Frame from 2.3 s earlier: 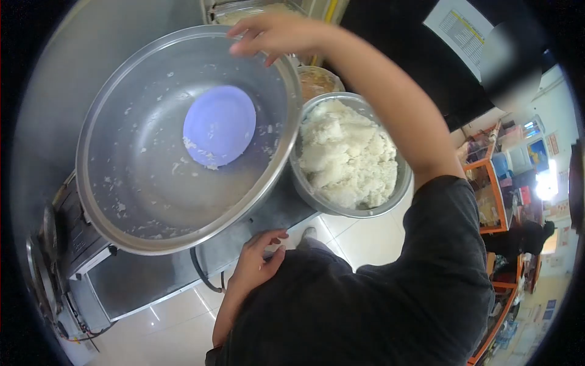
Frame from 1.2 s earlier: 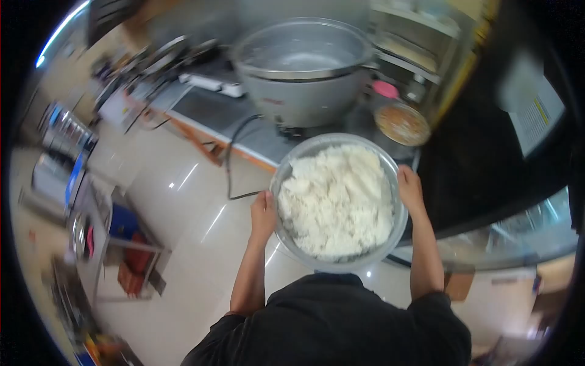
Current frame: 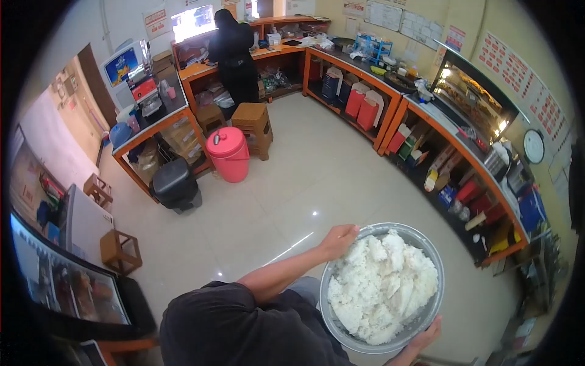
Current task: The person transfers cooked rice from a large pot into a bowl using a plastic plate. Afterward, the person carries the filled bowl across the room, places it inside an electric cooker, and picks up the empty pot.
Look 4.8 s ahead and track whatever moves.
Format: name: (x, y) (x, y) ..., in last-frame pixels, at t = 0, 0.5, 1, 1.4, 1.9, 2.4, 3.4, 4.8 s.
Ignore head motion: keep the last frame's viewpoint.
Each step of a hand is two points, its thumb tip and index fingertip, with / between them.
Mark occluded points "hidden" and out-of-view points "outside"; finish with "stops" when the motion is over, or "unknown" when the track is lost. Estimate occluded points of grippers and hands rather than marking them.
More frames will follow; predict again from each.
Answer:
metal bowl of cooked rice: (382, 287) (373, 296) (424, 306) (505, 246) (528, 209) (513, 210) (510, 216) hidden
round electric cooker lid: (534, 145) (534, 145) (534, 145) (534, 145) (534, 145) (534, 145) (516, 196) hidden
left hand: (358, 227)/(357, 235) (354, 235)/(357, 232) (408, 235)/(410, 246) (500, 204)/(492, 212) (517, 172)/(512, 179) (499, 186)/(493, 192) (502, 216)/(496, 218) (291, 252)/(282, 253)
right hand: (439, 319)/(428, 313) (424, 335)/(418, 327) (456, 329)/(448, 326) (525, 274)/(518, 279) (543, 222)/(540, 227) (522, 227)/(518, 231) (528, 212)/(525, 213) (492, 186)/(500, 189)

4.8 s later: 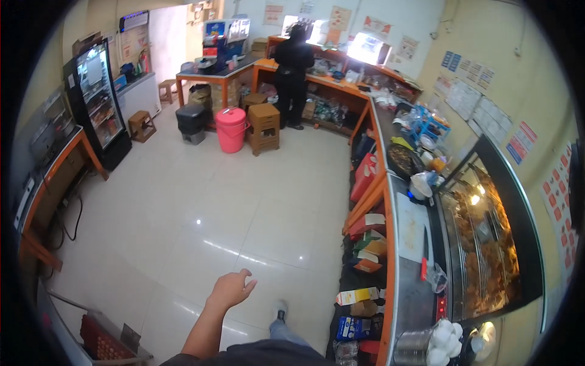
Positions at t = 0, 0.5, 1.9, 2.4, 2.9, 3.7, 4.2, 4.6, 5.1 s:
left hand: (254, 283)/(246, 276) (174, 226)/(167, 227) (79, 231)/(81, 232) (57, 176)/(58, 178) (54, 150)/(55, 151) (29, 143)/(31, 147) (29, 142)/(29, 144) (27, 137)/(27, 138) (36, 149)/(36, 152)

